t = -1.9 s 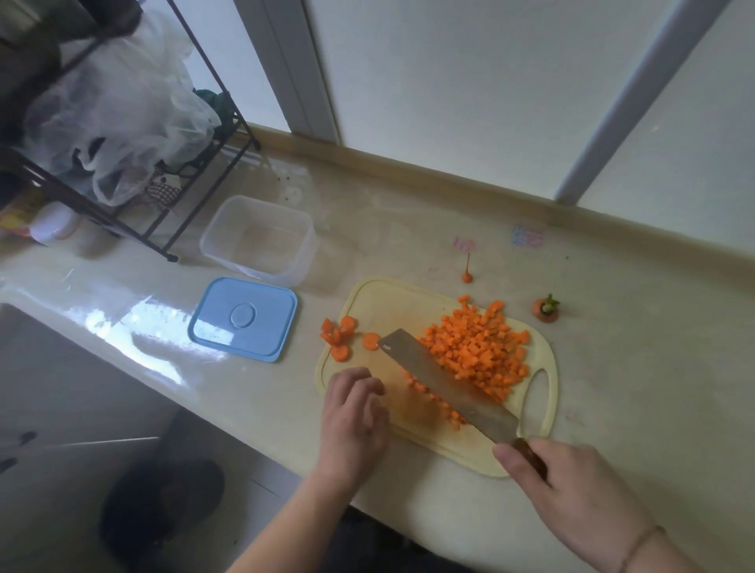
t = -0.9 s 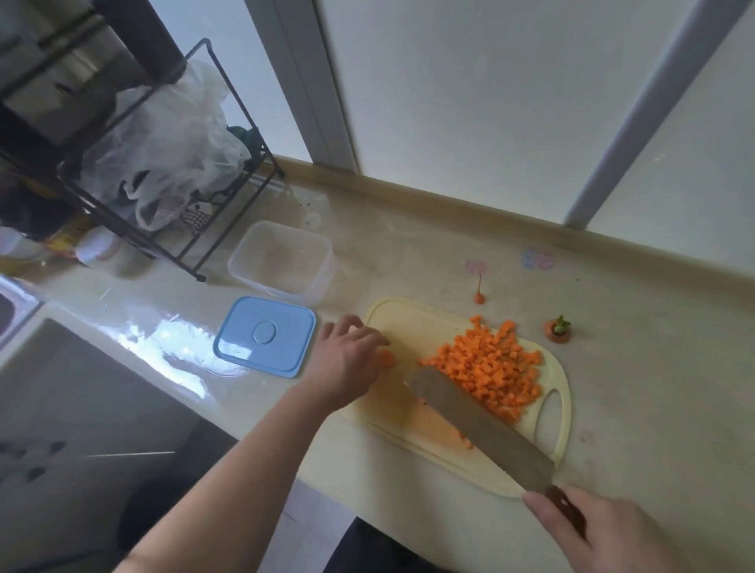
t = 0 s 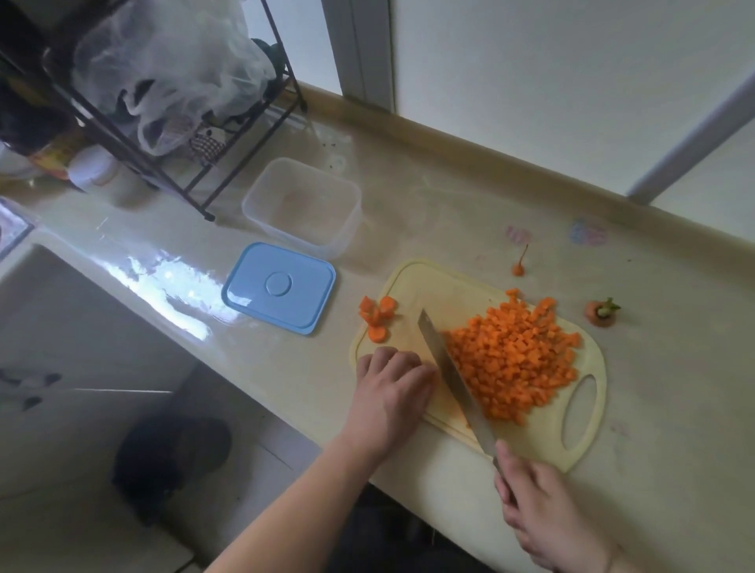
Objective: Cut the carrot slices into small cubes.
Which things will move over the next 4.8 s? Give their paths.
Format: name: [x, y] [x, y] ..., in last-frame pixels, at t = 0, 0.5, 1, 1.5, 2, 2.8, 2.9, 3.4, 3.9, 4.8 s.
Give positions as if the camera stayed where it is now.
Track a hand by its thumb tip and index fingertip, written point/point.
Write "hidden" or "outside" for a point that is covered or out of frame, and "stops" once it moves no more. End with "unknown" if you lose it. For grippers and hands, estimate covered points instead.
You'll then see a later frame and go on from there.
cleaver with wooden handle: [462, 392] [454, 403] [446, 397] [435, 400] [482, 410] [471, 394] [469, 398] [466, 398] [451, 390] [480, 403]
round carrot slice: [372, 317] [372, 317] [372, 317] [372, 317] [372, 317] [372, 317] [372, 317] [372, 317] [372, 317] [399, 284]
left hand: [432, 379]/[430, 369] [432, 383]/[434, 374] [424, 386]/[428, 382] [414, 390]/[418, 387] [416, 374]/[428, 371] [435, 379]/[432, 374] [434, 381]/[434, 377] [433, 382]/[433, 378] [424, 384]/[428, 381] [394, 280]/[396, 265]
right hand: [493, 438]/[504, 502] [490, 446]/[517, 513] [483, 443]/[513, 508] [478, 447]/[502, 504] [521, 454]/[542, 527] [511, 449]/[530, 504] [511, 451]/[530, 510] [510, 450]/[534, 510] [490, 440]/[520, 501] [518, 458]/[536, 518]

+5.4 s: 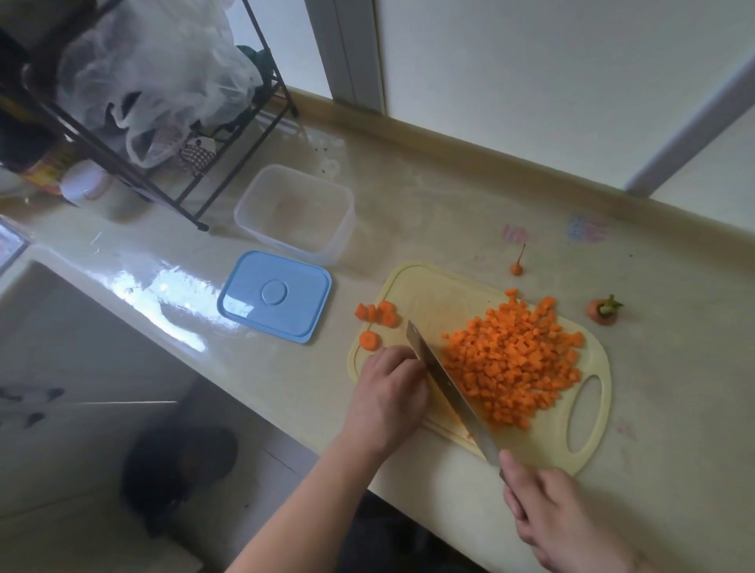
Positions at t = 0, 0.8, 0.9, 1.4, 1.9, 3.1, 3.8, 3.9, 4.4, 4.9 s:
cleaver with wooden handle: [458, 402] [450, 403] [452, 406] [444, 403] [431, 393] [452, 442] [440, 452] [440, 452] [477, 458] [558, 451]
round carrot slice: [402, 320] [416, 367] hidden hidden hidden hidden hidden hidden hidden hidden
left hand: [423, 376]/[425, 366] [418, 379]/[422, 374] [418, 379]/[422, 377] [414, 380]/[421, 374] [406, 378]/[418, 371] [419, 387]/[427, 372] [407, 405]/[427, 402] [405, 406]/[419, 401] [410, 359]/[417, 348] [410, 370]/[407, 372]
right hand: [499, 455]/[523, 518] [492, 449]/[520, 515] [492, 454]/[526, 523] [486, 449]/[518, 516] [469, 435]/[498, 504] [498, 505]/[526, 513] [492, 536]/[518, 519] [490, 536]/[519, 520] outside/[553, 531] [616, 515]/[619, 554]

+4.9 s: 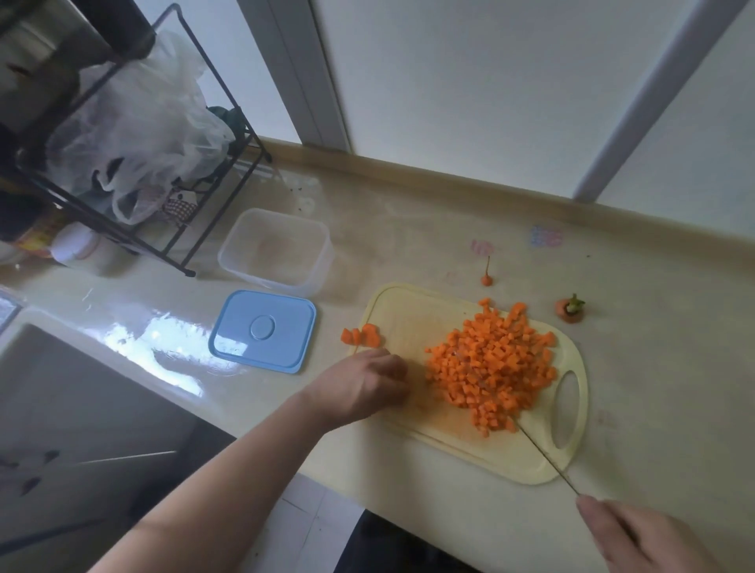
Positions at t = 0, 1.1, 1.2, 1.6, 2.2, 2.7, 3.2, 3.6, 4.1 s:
cleaver with wooden handle: [537, 445] [449, 394] [447, 395] [444, 409] [438, 405] [430, 400] [449, 411] [435, 419] [426, 419]
round carrot slice: [357, 362] [357, 362] [357, 362] [357, 362] [357, 362] [357, 362] [358, 364] [400, 389] hidden
left hand: [398, 386]/[395, 389] [429, 394]/[423, 383] [427, 396]/[420, 380] [419, 394]/[422, 388] [416, 398]/[417, 393] [406, 399]/[410, 394] [361, 368]/[356, 355] [403, 402]/[401, 392] [399, 400]/[404, 392]
right hand: [587, 496]/[607, 539] [488, 440]/[501, 496] [486, 440]/[500, 499] [481, 463]/[508, 522] [477, 460]/[498, 518] [465, 446]/[489, 506] [490, 448]/[506, 516] [477, 468]/[505, 528] [463, 460]/[488, 513]

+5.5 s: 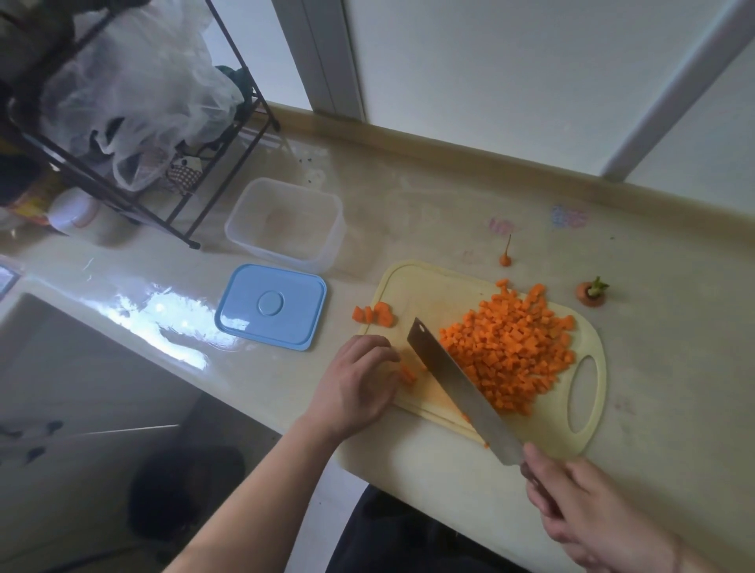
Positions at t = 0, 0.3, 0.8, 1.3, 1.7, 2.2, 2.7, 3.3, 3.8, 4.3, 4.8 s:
cleaver with wooden handle: [470, 399] [484, 384] [483, 394] [477, 393] [462, 390] [461, 385] [446, 378] [451, 392] [453, 377] [474, 389] [491, 406]
round carrot slice: [407, 376] [420, 367] [422, 369] [425, 372] [427, 374] [430, 367] hidden hidden hidden hidden hidden
left hand: [397, 371]/[396, 356] [422, 369]/[424, 354] [404, 383]/[417, 369] [423, 377]/[422, 366] [430, 383]/[421, 364] [432, 375]/[426, 370] [430, 376]/[432, 373] [427, 378]/[429, 373] [438, 374]/[440, 370] [389, 345]/[392, 334] [472, 317]/[472, 312]
right hand: [519, 439]/[549, 506] [532, 421]/[546, 497] [538, 452]/[552, 510] [525, 443]/[543, 504] [503, 439]/[524, 489] [505, 431]/[531, 485] [481, 419]/[514, 482] [489, 431]/[527, 491] [489, 418]/[519, 492] [496, 441]/[535, 465] [513, 452]/[548, 471]

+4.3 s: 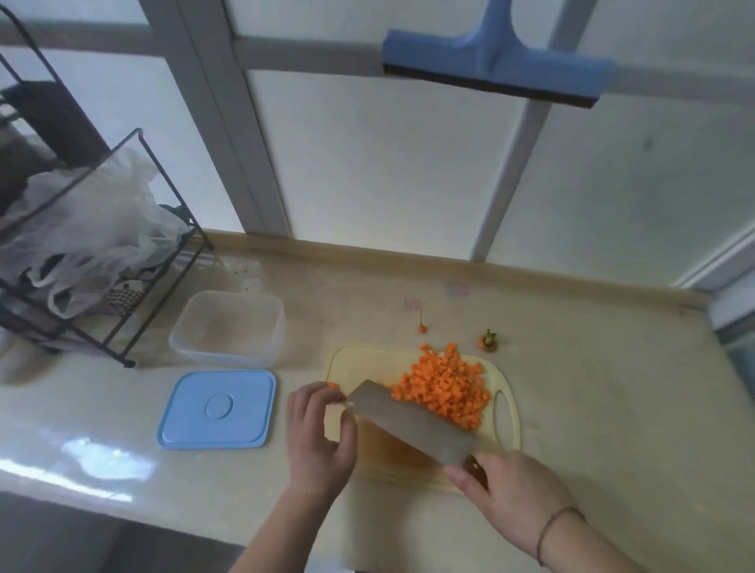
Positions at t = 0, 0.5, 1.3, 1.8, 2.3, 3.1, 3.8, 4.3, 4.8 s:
cleaver with wooden handle: [420, 429] [436, 439] [459, 378] [449, 384] [442, 389] [414, 434] [400, 446] stops
left hand: [345, 410]/[346, 399] [406, 374]/[405, 371] [396, 409]/[406, 391] [331, 394]/[334, 385] [367, 384]/[365, 376] [341, 397]/[338, 391] [366, 441]/[365, 437] [369, 441]/[367, 439] [363, 443]/[365, 440]
right hand: [445, 463]/[480, 482] [458, 465]/[491, 484] [493, 398]/[485, 455] [483, 403]/[478, 463] [474, 410]/[474, 470] [452, 450]/[463, 511] [436, 471]/[464, 519] [447, 473]/[482, 515] [444, 470]/[482, 513]

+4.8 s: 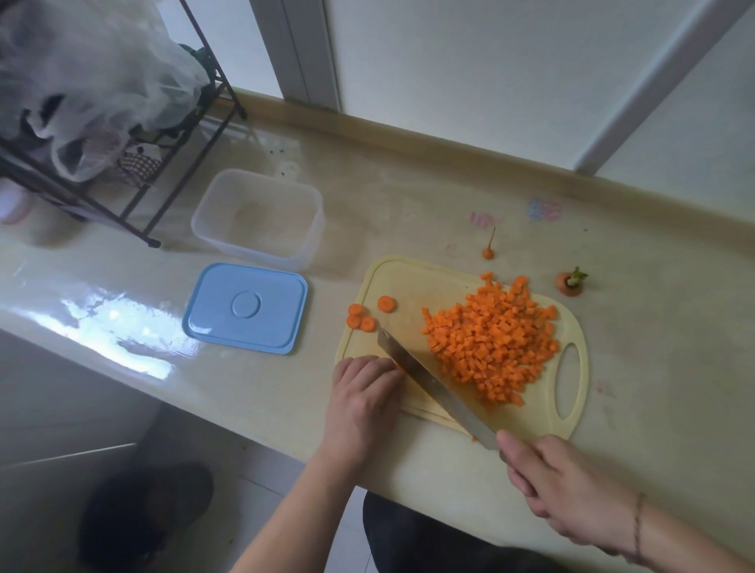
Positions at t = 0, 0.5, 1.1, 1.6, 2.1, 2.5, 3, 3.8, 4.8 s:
cleaver with wooden handle: [445, 397] [435, 399] [469, 386] [461, 400] [463, 435] [476, 393] [465, 383] [456, 391] [448, 398]
left hand: [398, 375]/[400, 370] [394, 377]/[398, 375] [399, 373]/[403, 364] [367, 374]/[369, 362] [390, 352]/[401, 343] [425, 372]/[423, 366] [421, 376]/[420, 371] [422, 381]/[421, 373] [406, 387]/[406, 385]
right hand: [493, 431]/[531, 489] [483, 433]/[523, 488] [518, 426]/[541, 479] [523, 459]/[560, 490] [565, 503]/[558, 469] [524, 443]/[560, 497] [513, 430]/[536, 486] [502, 434]/[531, 489] [497, 440]/[526, 494]

